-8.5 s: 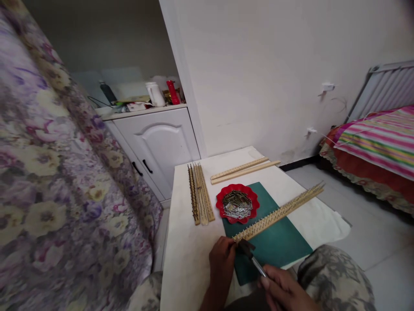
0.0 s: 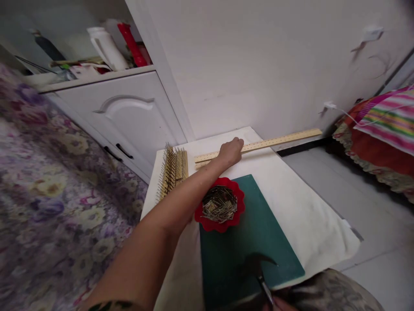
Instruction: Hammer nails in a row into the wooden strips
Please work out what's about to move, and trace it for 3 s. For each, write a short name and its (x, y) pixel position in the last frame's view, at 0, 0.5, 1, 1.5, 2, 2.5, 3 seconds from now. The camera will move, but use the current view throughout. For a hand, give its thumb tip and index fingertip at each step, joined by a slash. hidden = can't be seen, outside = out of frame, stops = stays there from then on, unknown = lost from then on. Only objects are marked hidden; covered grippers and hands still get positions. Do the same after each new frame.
claw hammer: hidden (268, 297) (269, 306) (269, 306) (269, 307) (270, 307) outside
wooden strip with rows of holes: (260, 145) (225, 256) (193, 301) (190, 306) (190, 309) (195, 307) outside
left hand: (238, 150)/(241, 148) (202, 233)/(210, 223) (188, 272)/(199, 256) (197, 267)/(201, 254) (197, 268)/(201, 256) (198, 269)/(202, 259) (198, 290)/(207, 277)

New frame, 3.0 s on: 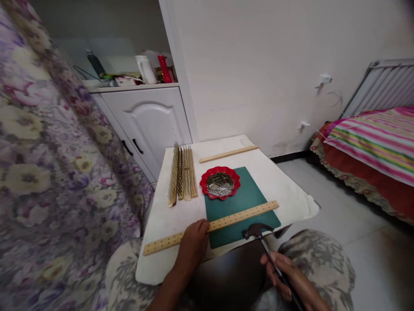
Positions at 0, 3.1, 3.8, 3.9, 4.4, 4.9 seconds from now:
claw hammer: (265, 246) hidden (281, 249) (283, 248) (291, 246) (291, 229)
metal nail: hidden (225, 185) (251, 190) (254, 190) (271, 193) (272, 193)
left hand: (205, 234)/(211, 227) (225, 184)/(224, 186) (270, 267)/(275, 274) (268, 254)/(272, 260) (263, 196)/(264, 198) (262, 198)/(264, 201)

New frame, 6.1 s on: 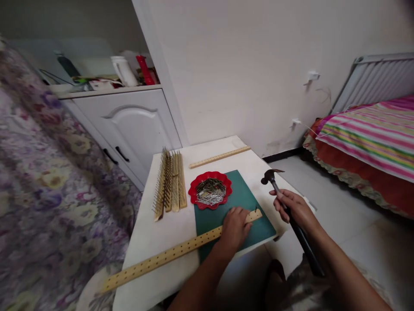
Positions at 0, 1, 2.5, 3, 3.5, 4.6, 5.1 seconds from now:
claw hammer: (278, 194) (277, 193) (264, 207) (275, 202) (275, 204) (270, 216) (271, 212)
metal nail: hidden hidden (262, 218) (246, 212) (252, 210) stops
left hand: (252, 223)/(252, 216) (216, 185)/(218, 187) (259, 219)/(264, 224) (242, 213)/(244, 215) (248, 212)/(250, 214) stops
right hand: (276, 194)/(271, 195) (277, 193)/(271, 194) (259, 217)/(261, 213) (272, 207)/(270, 207) (270, 209)/(270, 209) (273, 220)/(267, 224) (274, 215)/(267, 217)

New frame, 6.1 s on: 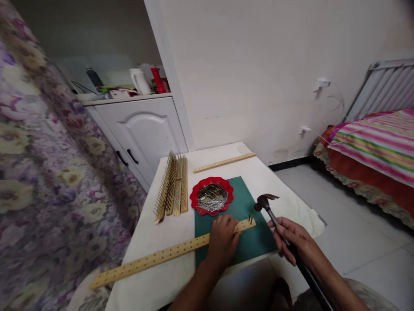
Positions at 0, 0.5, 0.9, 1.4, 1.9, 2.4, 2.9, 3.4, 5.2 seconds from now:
claw hammer: (274, 219) (274, 213) (276, 209) (274, 206) (275, 208) (273, 211) (269, 216) (276, 213) (266, 207)
wooden strip with rows of holes: (184, 248) (192, 240) (197, 237) stops
metal nail: hidden hidden hidden hidden hidden (261, 212) (264, 224) (247, 209) (248, 212)
left hand: (239, 232)/(241, 226) (238, 227)/(241, 221) (225, 205)/(228, 205) (223, 188)/(225, 192) (225, 193)/(227, 194) (256, 211)/(251, 209) (260, 229)/(265, 233) (248, 211)/(249, 212) (223, 193)/(226, 196)
right hand: (276, 223)/(271, 227) (275, 215)/(270, 218) (278, 212)/(270, 214) (276, 210)/(269, 213) (276, 212)/(269, 215) (268, 217)/(267, 215) (265, 223)/(265, 221) (274, 218)/(271, 219) (269, 209)/(263, 212)

